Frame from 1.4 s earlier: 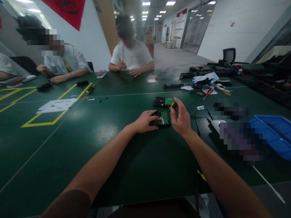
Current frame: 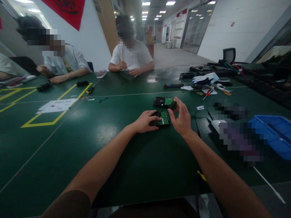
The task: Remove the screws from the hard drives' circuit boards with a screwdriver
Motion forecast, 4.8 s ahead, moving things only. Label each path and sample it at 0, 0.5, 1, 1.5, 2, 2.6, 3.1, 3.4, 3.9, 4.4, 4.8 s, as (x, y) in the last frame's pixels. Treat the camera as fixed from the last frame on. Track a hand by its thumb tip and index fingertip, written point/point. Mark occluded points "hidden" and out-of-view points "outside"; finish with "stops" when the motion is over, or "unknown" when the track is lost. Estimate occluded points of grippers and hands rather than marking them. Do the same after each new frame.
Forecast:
left hand: (157, 129)/(161, 119) (159, 128)/(161, 119) (159, 127)/(161, 119) (159, 127)/(161, 119) (158, 129)/(161, 120) (159, 128)/(161, 120) (161, 124)/(162, 117) (161, 128)/(162, 119) stops

